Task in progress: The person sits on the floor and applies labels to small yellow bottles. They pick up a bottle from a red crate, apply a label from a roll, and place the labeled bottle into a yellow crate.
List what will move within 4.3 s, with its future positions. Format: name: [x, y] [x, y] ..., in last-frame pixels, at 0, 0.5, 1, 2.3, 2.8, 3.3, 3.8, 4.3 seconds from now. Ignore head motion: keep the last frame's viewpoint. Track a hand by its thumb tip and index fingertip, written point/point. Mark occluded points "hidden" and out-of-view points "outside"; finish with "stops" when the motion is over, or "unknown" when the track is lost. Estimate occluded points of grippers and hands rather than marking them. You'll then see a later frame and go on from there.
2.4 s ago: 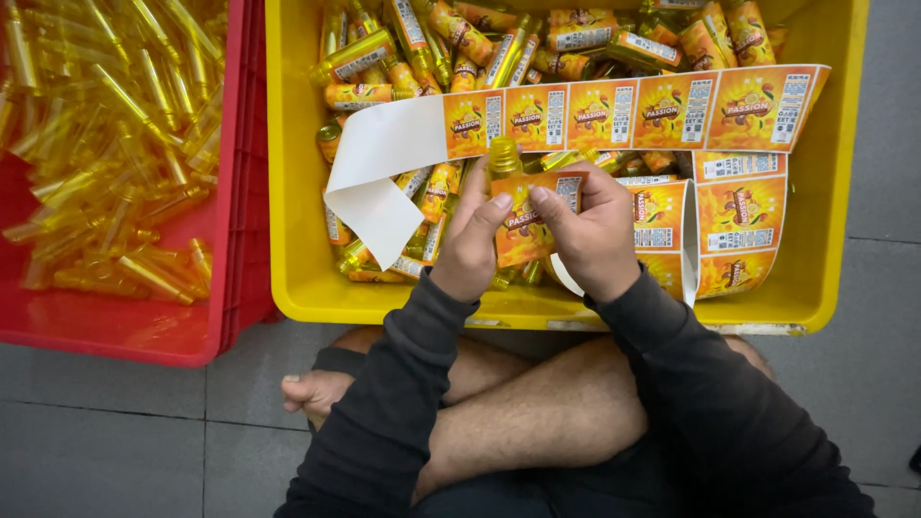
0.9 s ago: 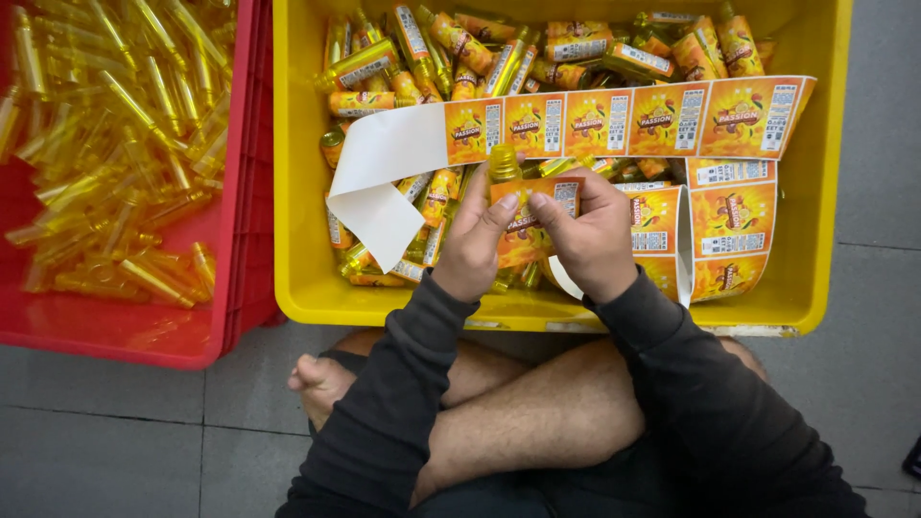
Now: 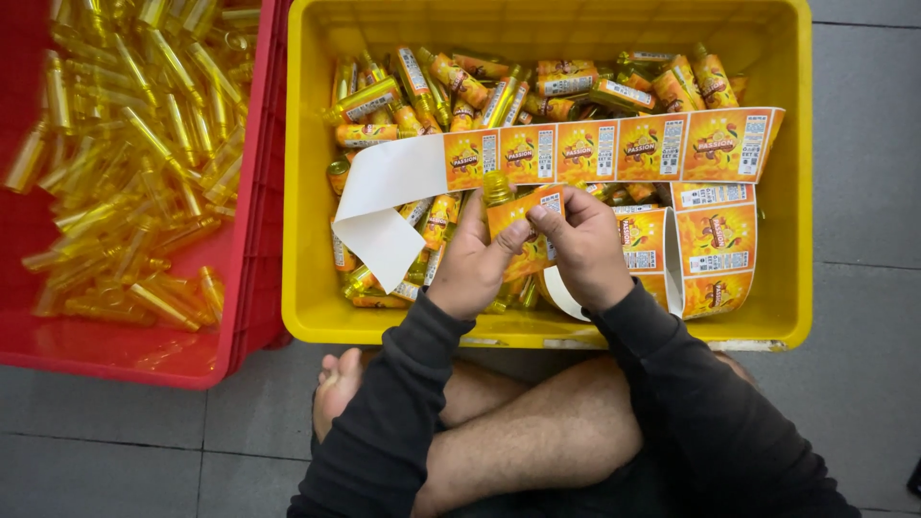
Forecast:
left hand: [520, 228]/[518, 191] [532, 249]/[514, 184] [514, 227]/[512, 189] [541, 264]/[502, 175] [535, 269]/[497, 180] [530, 258]/[506, 181] [531, 260]/[501, 186] [526, 264]/[488, 189]
right hand: [535, 204]/[535, 209] [539, 199]/[541, 210] [539, 203]/[543, 212] [546, 192]/[551, 206] stops

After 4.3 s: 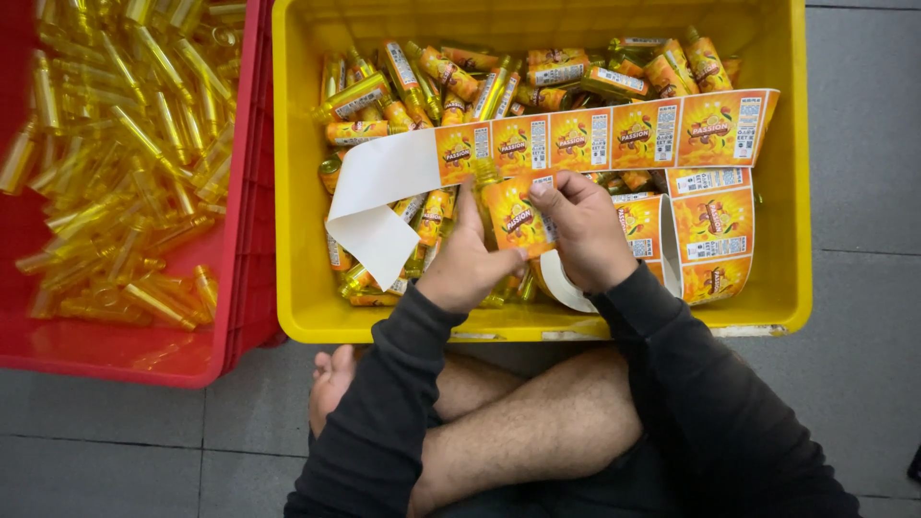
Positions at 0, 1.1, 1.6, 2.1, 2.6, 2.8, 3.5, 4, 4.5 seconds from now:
small yellow bottle: [502, 210] [474, 214] [481, 210] [488, 205] stops
orange printed label: [521, 216] [503, 226] [505, 222] [514, 215] [507, 216] [512, 216] [505, 221] stops
left hand: [520, 258]/[479, 184] [485, 194]/[498, 189] [480, 237]/[487, 184] [497, 243]/[470, 167] [491, 226]/[473, 172] [498, 201]/[508, 202] [498, 231]/[510, 201] [497, 231]/[508, 193] [507, 231]/[499, 183]
right hand: [535, 182]/[542, 197] [519, 198]/[527, 213] [524, 199]/[528, 212] [533, 184]/[536, 200] [525, 192]/[528, 208] [528, 185]/[531, 203] [524, 201]/[522, 206] stops

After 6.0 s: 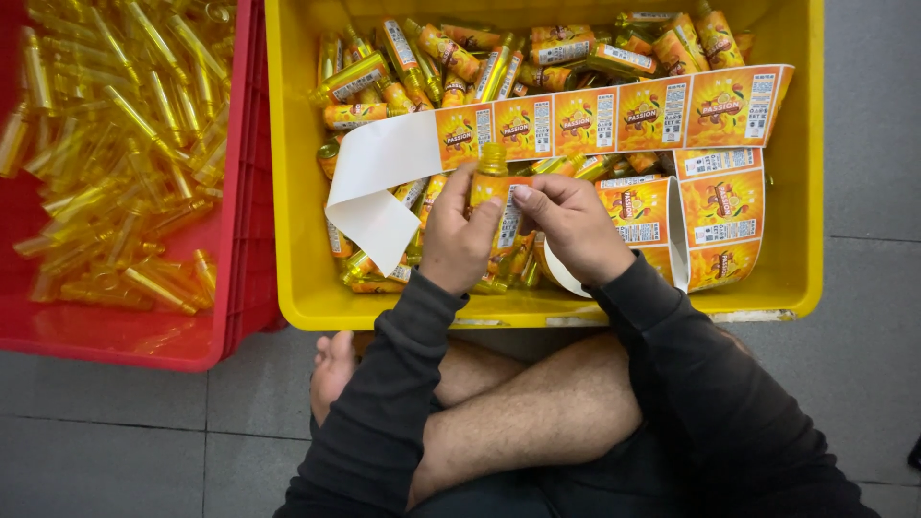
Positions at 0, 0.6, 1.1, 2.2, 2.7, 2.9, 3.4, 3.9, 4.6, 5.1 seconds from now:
small yellow bottle: [489, 199] [481, 201] [476, 200] [469, 196] [461, 190] [464, 189] [465, 193] [470, 194] [467, 186] [462, 188]
orange printed label: [501, 213] [492, 212] [481, 211] [473, 203] [464, 196] [470, 196] [467, 197] [475, 198] [473, 190] [469, 192]
left hand: [490, 198]/[493, 175] [492, 194]/[493, 201] [493, 189]/[492, 203] [494, 198]/[479, 167] [474, 195]/[463, 162] [468, 188]/[467, 157] [480, 198]/[467, 170] [485, 218]/[460, 164] [484, 218]/[460, 161] [489, 218]/[451, 161]
right hand: [515, 189]/[517, 217] [493, 222]/[497, 220] [495, 226]/[494, 223] [492, 226]/[494, 214] [485, 227]/[492, 209] [492, 217]/[503, 200] [489, 223]/[501, 208] [495, 217]/[495, 205] [503, 214]/[505, 190] [500, 211]/[508, 185]

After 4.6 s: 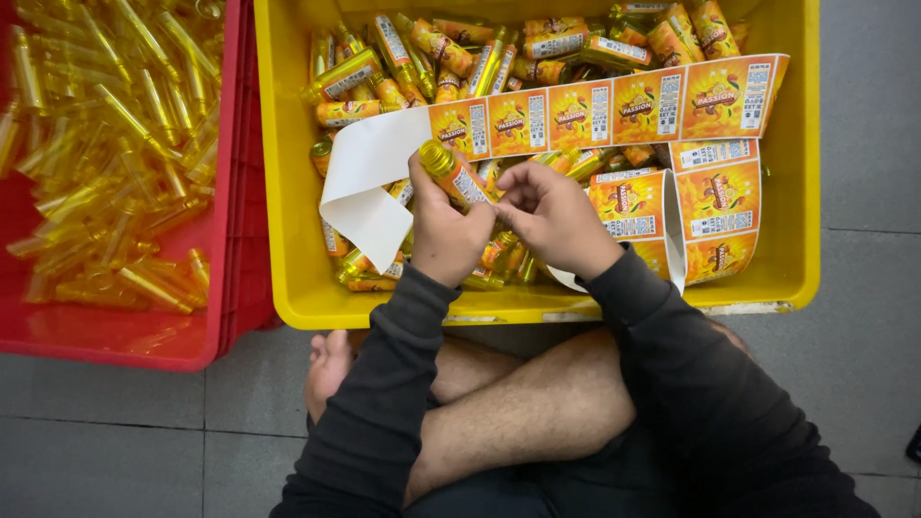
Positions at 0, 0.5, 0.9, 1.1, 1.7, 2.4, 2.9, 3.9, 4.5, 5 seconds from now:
small yellow bottle: [460, 181] [455, 184] [443, 186] [436, 195] [447, 199] [435, 184] [530, 83] stops
orange printed label: [466, 186] [462, 188] [449, 189] [443, 198] [455, 203] [446, 189] [529, 85] stops
roll of orange labels with loose strip: [580, 115] [580, 115] [580, 115] [580, 115] [580, 115] [580, 115] [584, 141] [584, 79] [557, 125] [573, 108]
left hand: [478, 214]/[453, 156] [484, 213]/[444, 156] [480, 205]/[437, 157] [462, 183]/[425, 164] [463, 171]/[441, 176] [452, 155]/[428, 149] [415, 178]/[382, 128] [476, 209]/[460, 169] [438, 190]/[450, 193] [478, 226]/[468, 215]
right hand: [499, 209]/[501, 185] [496, 206]/[504, 180] [485, 209]/[491, 185] [485, 199]/[482, 185] [494, 186]/[480, 182] [489, 200]/[481, 182] [516, 182]/[546, 149] [509, 172]/[543, 154] [606, 125]/[629, 114] [597, 128]/[658, 80]

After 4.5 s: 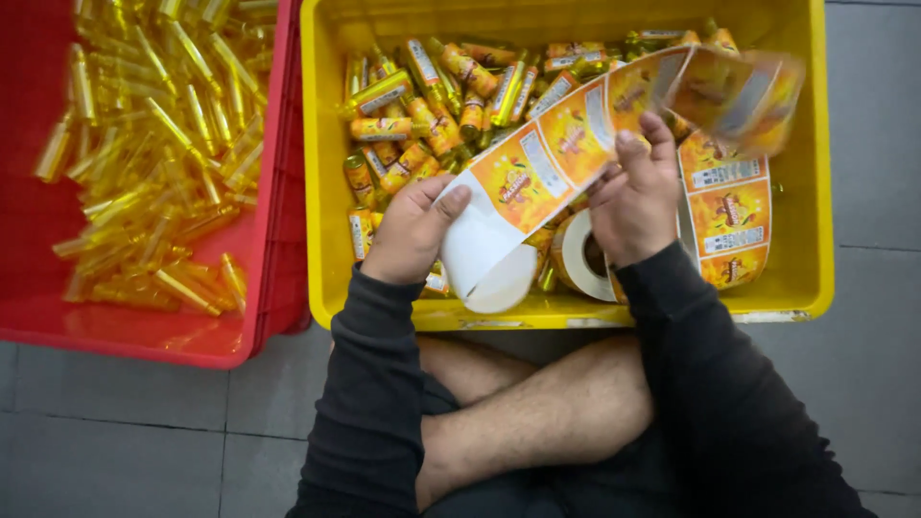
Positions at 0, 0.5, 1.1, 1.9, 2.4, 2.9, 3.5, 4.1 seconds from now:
roll of orange labels with loose strip: [578, 132] [597, 116] [583, 117] [587, 109] [597, 123] stops
orange printed label: [520, 180] [520, 180] [533, 159] [662, 106] [368, 189] [28, 269] [166, 236] [595, 199]
left hand: [467, 190]/[476, 193] [502, 226]/[492, 216] [514, 228]/[523, 187] [445, 227]/[464, 176] [419, 194]/[393, 165] [79, 276]/[77, 248] [219, 260]/[212, 256] [480, 209]/[449, 176]
right hand: [627, 132]/[649, 122] [620, 132]/[680, 85] [527, 197]/[535, 160] [728, 111]/[710, 130] [423, 228]/[423, 178] [159, 203]/[163, 216] [265, 214]/[270, 211] [610, 208]/[608, 178]

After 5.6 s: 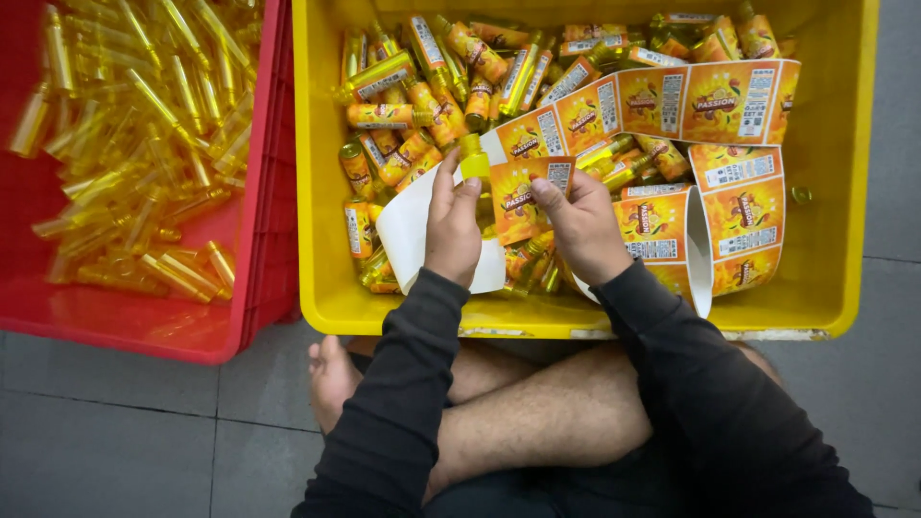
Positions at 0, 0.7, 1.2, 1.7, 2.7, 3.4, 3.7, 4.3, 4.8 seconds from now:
small yellow bottle: [478, 181] [481, 190] [482, 190] [484, 191] [488, 196] stops
left hand: [467, 182]/[454, 148] [465, 186]/[471, 145] [469, 188]/[474, 143] [474, 193]/[477, 147] [495, 204]/[489, 154] [513, 226]/[484, 154] [478, 179]/[486, 150] [520, 224]/[504, 177] [522, 231]/[508, 179]
right hand: [536, 178]/[530, 192] [516, 200]/[520, 195] [514, 201]/[516, 195] [513, 202]/[514, 195] [513, 201]/[516, 200] [542, 176]/[532, 202] [534, 179]/[530, 203] stops

